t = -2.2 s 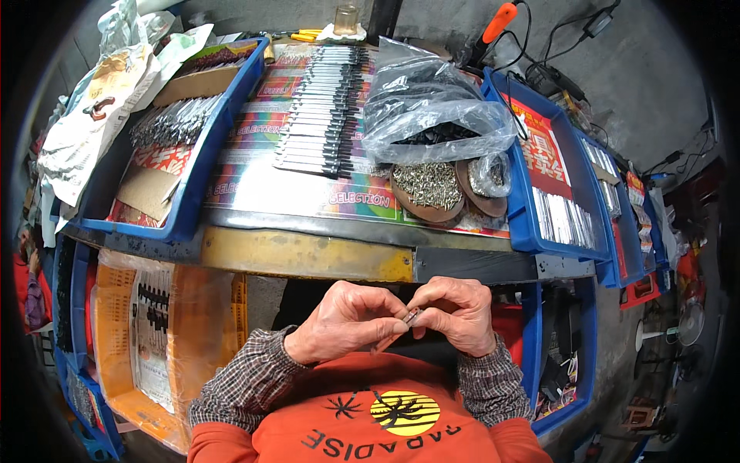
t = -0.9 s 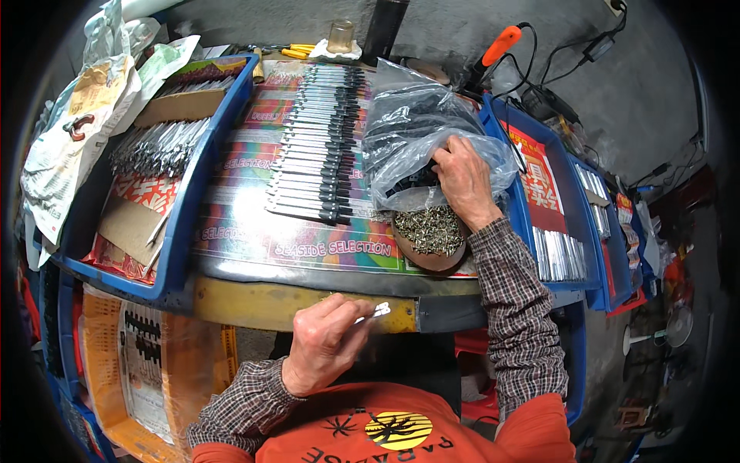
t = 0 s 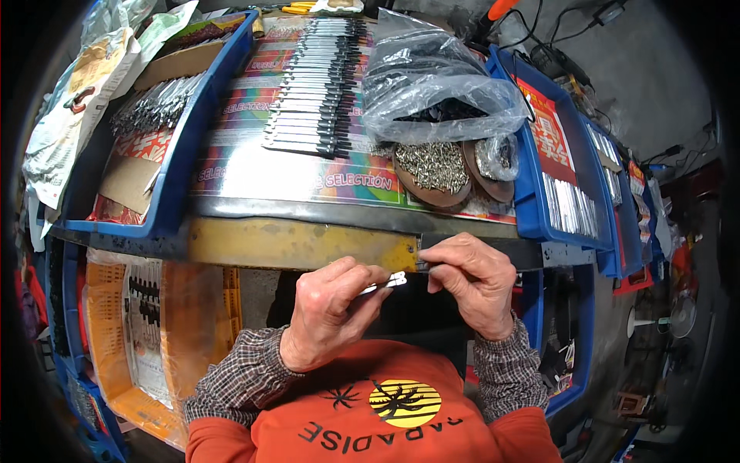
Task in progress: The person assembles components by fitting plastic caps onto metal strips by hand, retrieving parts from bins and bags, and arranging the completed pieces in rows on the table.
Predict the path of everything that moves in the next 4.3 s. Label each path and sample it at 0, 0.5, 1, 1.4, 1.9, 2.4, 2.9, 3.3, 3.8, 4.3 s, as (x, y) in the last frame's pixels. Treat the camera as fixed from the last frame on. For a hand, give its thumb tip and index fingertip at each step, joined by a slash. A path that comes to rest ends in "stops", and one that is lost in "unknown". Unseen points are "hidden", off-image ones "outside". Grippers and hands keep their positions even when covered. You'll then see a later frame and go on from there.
pair of silver metal strips: (383, 285) (394, 305) (398, 310) (398, 317) (389, 332) hidden hidden hidden hidden hidden
black plastic cap: (423, 266) (422, 293) (420, 298) (410, 311) (400, 327) (396, 331) (398, 333) (398, 331) (397, 328) (403, 298)
left hand: (381, 290)/(381, 278) (390, 308)/(397, 296) (396, 315)/(399, 305) (392, 321)/(395, 312) (385, 335)/(388, 325) (383, 338)/(385, 329) (382, 341)/(386, 330) (381, 338)/(384, 328) (382, 337)/(385, 325) (384, 308)/(388, 295)
right hand: (429, 270)/(424, 252) (427, 296)/(423, 276) (425, 300)/(417, 283) (415, 311)/(406, 296) (401, 331)/(398, 318) (395, 334)/(395, 324) (396, 337)/(394, 326) (396, 335)/(396, 325) (396, 332)/(395, 322) (430, 283)/(437, 264)

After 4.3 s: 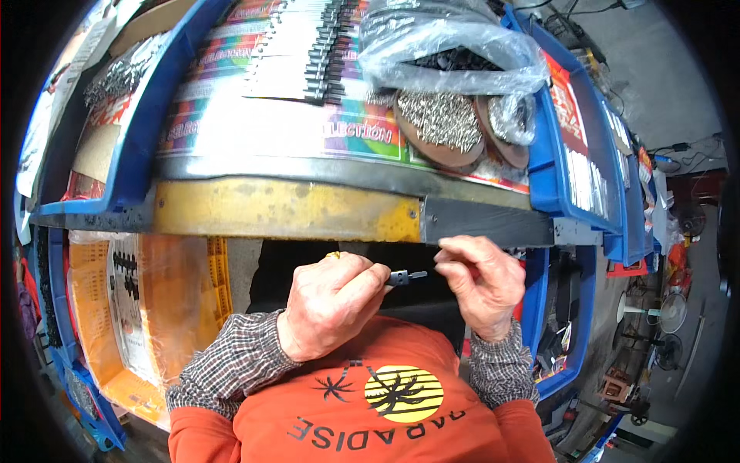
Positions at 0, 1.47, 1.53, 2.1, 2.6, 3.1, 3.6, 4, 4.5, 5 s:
black plastic cap: (402, 278) (386, 275) (387, 279) (391, 298) (394, 297) (390, 293) (394, 291) (409, 277) (384, 253) (384, 258)
left hand: (380, 288)/(385, 274) (363, 289)/(362, 275) (368, 292)/(366, 280) (380, 307)/(377, 302) (379, 306)/(379, 297) (374, 304)/(376, 295) (377, 299)/(382, 289) (380, 288)/(389, 276) (356, 268)/(363, 253) (357, 273)/(364, 258)
right hand: (435, 261)/(445, 240) (427, 237)/(438, 229) (416, 262)/(427, 251) (397, 296)/(404, 287) (403, 293)/(408, 287) (402, 301)/(400, 291) (398, 300)/(401, 285) (441, 261)/(448, 242) (458, 175)/(474, 147) (450, 176)/(464, 154)

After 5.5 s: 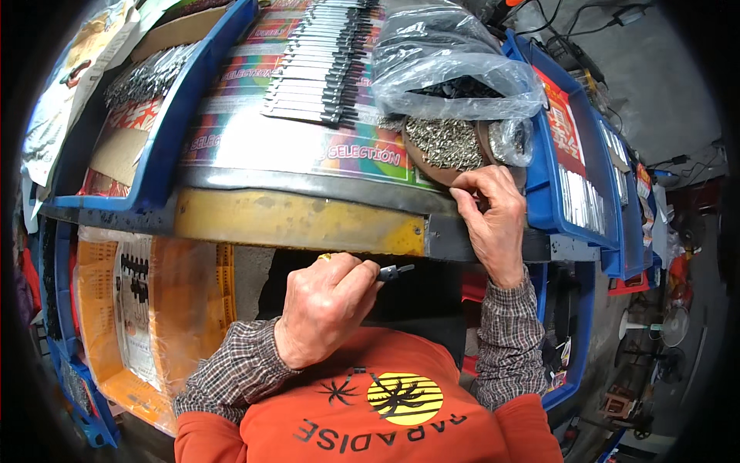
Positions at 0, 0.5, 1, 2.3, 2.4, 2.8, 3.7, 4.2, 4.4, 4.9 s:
black plastic cap: (391, 273) (395, 289) (396, 284) hidden hidden hidden hidden hidden hidden hidden
left hand: (366, 285)/(371, 272) (380, 301)/(379, 289) (378, 295)/(381, 285) (321, 30)/(328, 18) (325, 21)/(334, 10) (345, 2)/outside outside outside (249, 6)/(252, 1) (136, 154)/(136, 148)
right hand: (457, 192)/(461, 187) (406, 289)/(414, 281) (407, 290)/(410, 279) (452, 226)/(460, 211) (452, 224)/(459, 212) (453, 238)/(456, 213) (447, 235)/(452, 218) (442, 241)/(448, 229) (452, 243)/(457, 233) (455, 250)/(458, 241)

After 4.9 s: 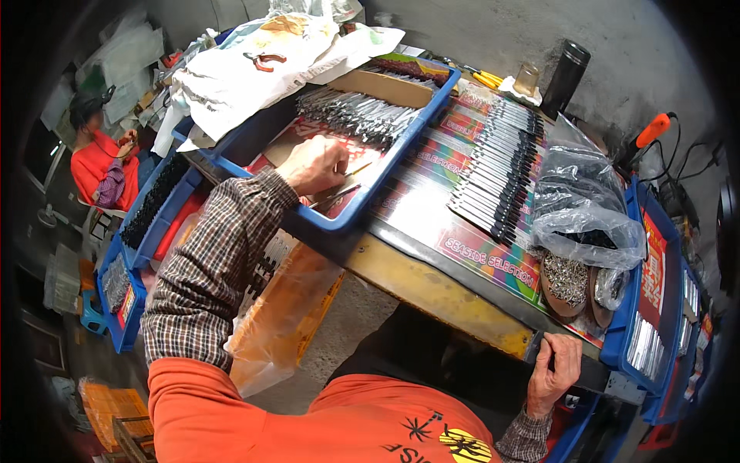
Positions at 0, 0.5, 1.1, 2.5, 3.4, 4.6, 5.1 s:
silver metal strip: hidden hidden hidden (648, 318) (529, 358) (513, 357) (510, 357)
left hand: (338, 170)/(339, 165) (365, 158)/(367, 149) (354, 120)/(356, 113) (484, 272)/(490, 269) (511, 346)/(514, 339) (511, 355)/(510, 353) (507, 354)/(507, 354)
right hand: (544, 341)/(548, 335) (565, 346)/(570, 341) (649, 325)/(651, 321) (645, 320)/(646, 320) (517, 362)/(528, 333) (498, 363)/(517, 330) (496, 363)/(513, 331)

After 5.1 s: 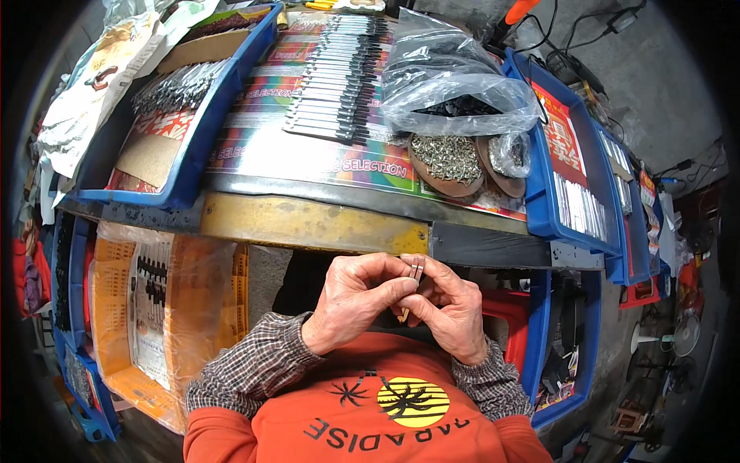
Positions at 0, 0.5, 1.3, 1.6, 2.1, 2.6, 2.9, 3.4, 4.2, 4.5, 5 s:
silver metal strip: (409, 285) (413, 280) (415, 254) (403, 247) (388, 231) (386, 234) (388, 232) (377, 250) (403, 278) (407, 282) hidden
silver metal strip: (416, 285) (419, 280) (419, 256) (405, 252) (388, 235) (387, 238) (389, 236) (378, 255) (404, 283) (410, 287) (401, 300)
black plastic cap: hidden hidden hidden hidden hidden hidden hidden hidden (427, 272) (425, 275) (412, 295)
left hand: (409, 282)/(411, 281) (416, 277)/(419, 276) (420, 262)/(417, 247) (402, 257)/(403, 243) (379, 242)/(383, 229) (377, 247)/(379, 232) (381, 245)/(382, 230) (373, 258)/(374, 246) (392, 288)/(399, 275) (400, 291)/(403, 281) (395, 301)/(399, 293)
right hand: (402, 297)/(407, 252) (413, 286)/(414, 245) (427, 254)/(429, 241) (440, 218)/(439, 210) (445, 107)/(448, 105) (422, 104)/(440, 108) (423, 109)/(441, 112) (448, 115)/(453, 111) (429, 272)/(426, 256) (430, 273)/(422, 262) (418, 287)/(411, 280)

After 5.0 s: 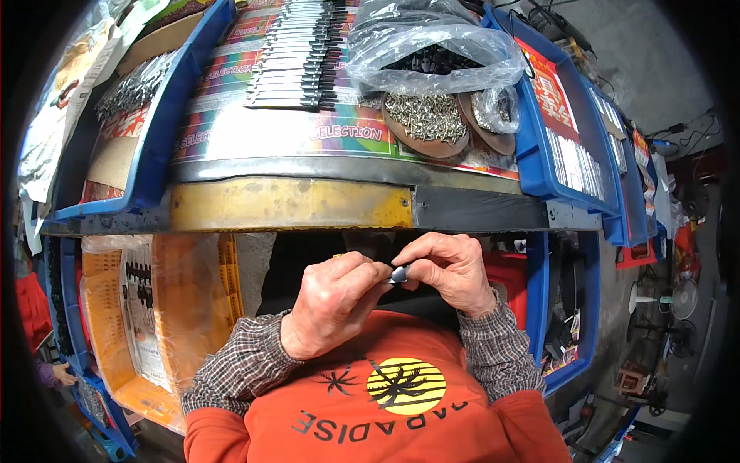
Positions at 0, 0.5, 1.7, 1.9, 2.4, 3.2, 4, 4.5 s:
black plastic cap: (400, 274) (397, 288) (396, 304) (396, 304) (395, 301) (407, 264) (380, 235) (385, 244)
left hand: (382, 282)/(385, 274) (378, 299)/(383, 288) (382, 310)/(384, 298) (381, 310)/(383, 298) unknown
right hand: (407, 266)/(398, 258) (398, 297)/(394, 276) (395, 309)/(393, 295) (395, 309)/(393, 296) (393, 307)/(393, 293) (423, 261)/(429, 238) (444, 163)/(454, 136) (443, 161)/(449, 153)

